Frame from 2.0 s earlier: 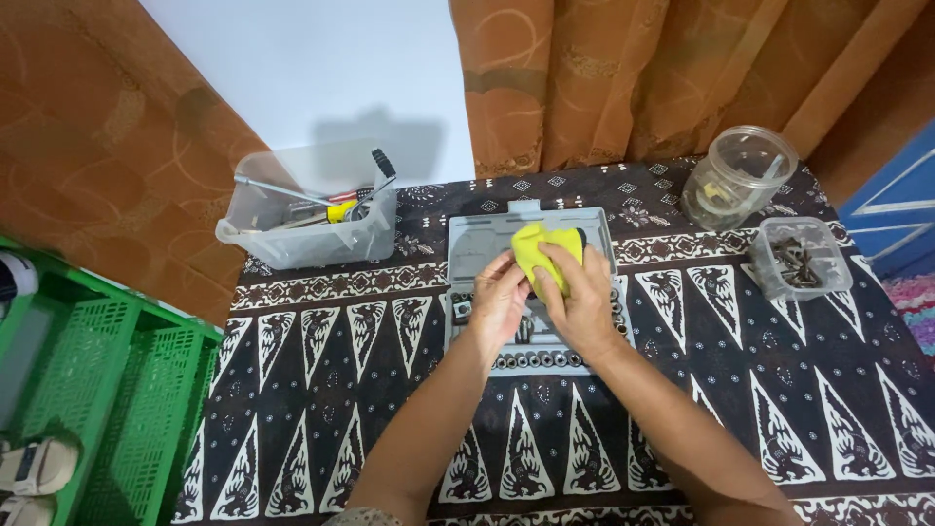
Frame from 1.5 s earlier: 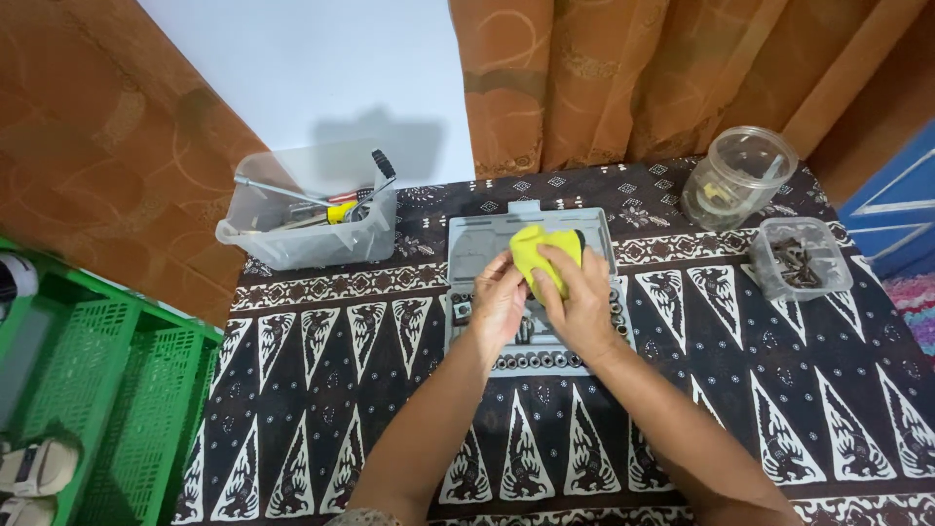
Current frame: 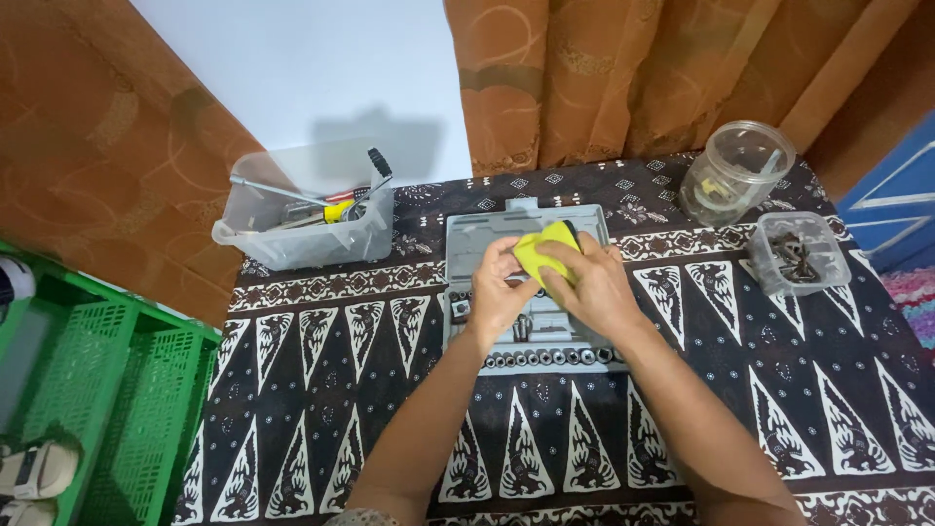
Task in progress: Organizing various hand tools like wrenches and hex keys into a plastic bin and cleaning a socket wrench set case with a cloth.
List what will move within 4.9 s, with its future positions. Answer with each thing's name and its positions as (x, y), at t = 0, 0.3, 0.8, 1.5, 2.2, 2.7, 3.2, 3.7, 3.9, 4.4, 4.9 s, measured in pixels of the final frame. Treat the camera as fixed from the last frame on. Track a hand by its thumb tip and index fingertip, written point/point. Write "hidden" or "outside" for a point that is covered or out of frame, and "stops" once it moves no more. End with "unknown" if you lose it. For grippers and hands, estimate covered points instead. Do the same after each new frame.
yellow cleaning cloth: (548, 250) (552, 245) (605, 218) (608, 218) (606, 217) (593, 226) (551, 244) (545, 245) (565, 235) (561, 240) (552, 243)
small metal socket: hidden hidden (550, 267) (559, 289) stops
small metal socket: hidden hidden hidden hidden (545, 289) (540, 262) stops
left hand: (543, 275)/(520, 239) (540, 275)/(524, 238) (550, 279)/(556, 267) (557, 294)/(560, 292) (548, 298)/(549, 285) (534, 267)/(539, 255) stops
right hand: (545, 274)/(543, 249) (548, 267)/(546, 241) (599, 230)/(606, 205) (600, 230)/(607, 204) (598, 231)/(605, 204) (588, 238)/(592, 212) (540, 268)/(547, 240) (537, 269)/(539, 245) (558, 254)/(562, 230) (552, 257)/(558, 232) (543, 266)/(547, 242)

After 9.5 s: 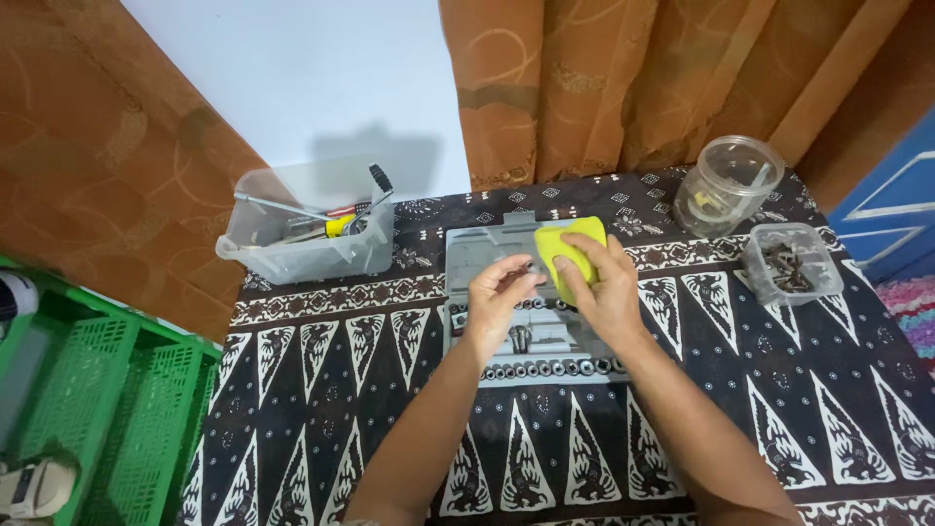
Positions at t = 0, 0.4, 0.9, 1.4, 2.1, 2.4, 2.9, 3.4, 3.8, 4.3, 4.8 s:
yellow cleaning cloth: (570, 251) (550, 258) (546, 258) (541, 260) (555, 254) (535, 261) (539, 258) (543, 257) (558, 254) (556, 260) (544, 258)
right hand: (560, 262)/(567, 239) (542, 277)/(547, 252) (539, 280)/(542, 255) (533, 282)/(536, 258) (546, 268)/(551, 244) (528, 284)/(530, 259) (532, 281)/(535, 255) (536, 280)/(540, 252) (550, 265)/(555, 242) (550, 262)/(555, 241) (538, 275)/(543, 250)

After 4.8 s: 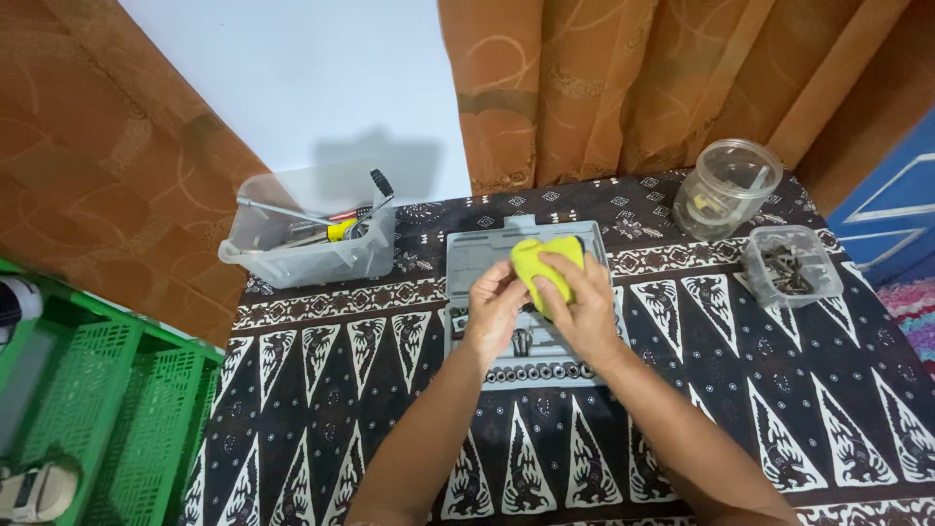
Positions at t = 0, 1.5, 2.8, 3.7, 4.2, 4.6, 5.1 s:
yellow cleaning cloth: (548, 264) (589, 249) (598, 246) (588, 251) (549, 269) (558, 270) (551, 267)
small metal socket: hidden (544, 290) (552, 310) (547, 312) (547, 312) (547, 312) hidden
left hand: (526, 277)/(529, 262) (544, 300)/(548, 281) (552, 308)/(552, 305) (537, 301)/(541, 290) (527, 286)/(531, 270) stops
right hand: (541, 282)/(547, 257) (580, 259)/(586, 236) (589, 257)/(596, 233) (581, 261)/(587, 237) (534, 297)/(543, 265) (553, 280)/(554, 259) (545, 288)/(548, 262)

